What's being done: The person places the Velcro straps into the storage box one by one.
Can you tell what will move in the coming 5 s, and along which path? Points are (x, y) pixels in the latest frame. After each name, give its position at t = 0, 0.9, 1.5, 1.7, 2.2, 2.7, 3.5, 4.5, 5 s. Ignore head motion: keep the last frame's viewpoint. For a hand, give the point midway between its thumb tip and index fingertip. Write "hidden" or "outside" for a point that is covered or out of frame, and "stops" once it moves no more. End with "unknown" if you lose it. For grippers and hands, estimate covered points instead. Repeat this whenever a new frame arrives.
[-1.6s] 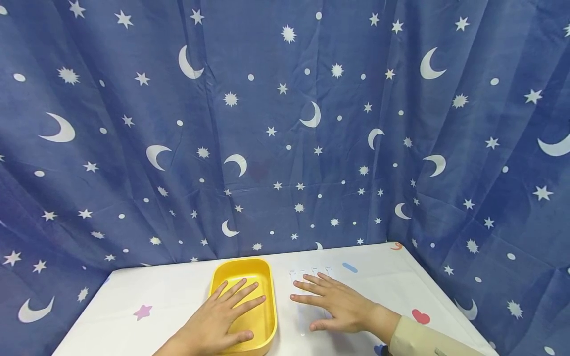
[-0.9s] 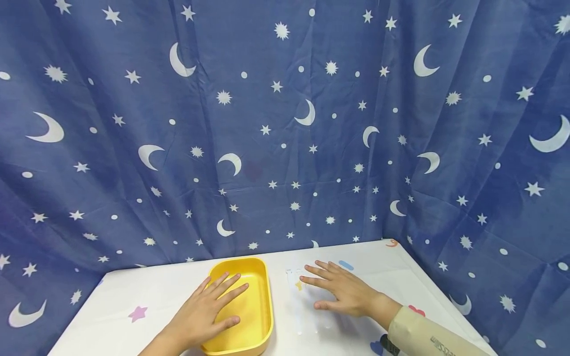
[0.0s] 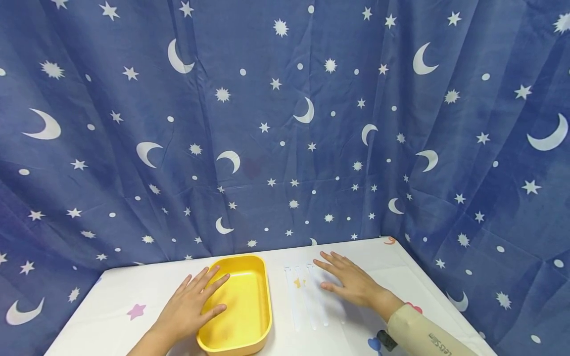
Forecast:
left hand: (227, 289) (216, 285) (212, 283) (212, 283) (209, 284) (209, 285) (208, 288) (204, 293) (203, 293)
right hand: (317, 272) (325, 269) (328, 271) (329, 273) (331, 279) (331, 283) stops

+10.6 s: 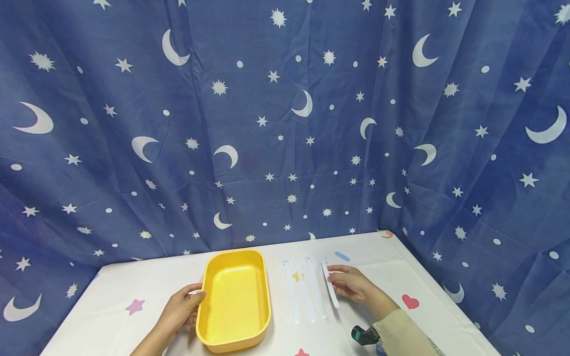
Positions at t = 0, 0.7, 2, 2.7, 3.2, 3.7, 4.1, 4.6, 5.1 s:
white Velcro strap: (330, 285) (323, 282) (302, 278) (292, 279) (284, 280) (276, 284) (270, 285) (262, 285) (252, 287)
right hand: (326, 274) (320, 269) (300, 265) (289, 266) (282, 268) (273, 271) (268, 272) (260, 272) (249, 273)

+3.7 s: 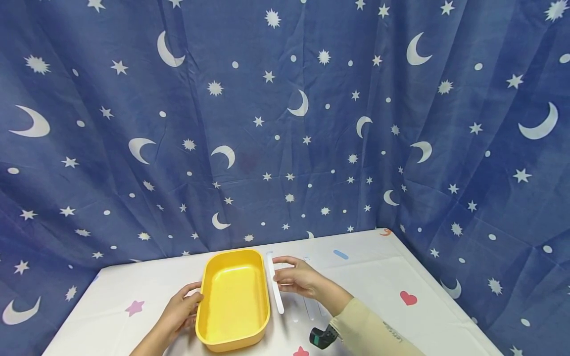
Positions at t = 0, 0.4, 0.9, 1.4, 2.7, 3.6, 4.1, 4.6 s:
white Velcro strap: (274, 283) (268, 284) (261, 284) (250, 286) (227, 303) (220, 310) stops
right hand: (272, 270) (267, 271) (258, 271) (248, 273) (226, 291) (219, 302) stops

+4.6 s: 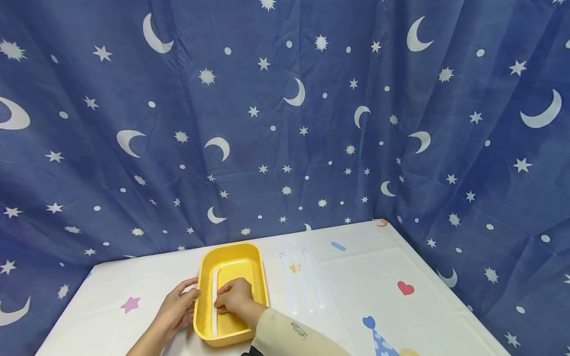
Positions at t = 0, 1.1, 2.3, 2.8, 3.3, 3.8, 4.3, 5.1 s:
right hand: (215, 301) (216, 301) (223, 282) (281, 247) (311, 257) (310, 266) stops

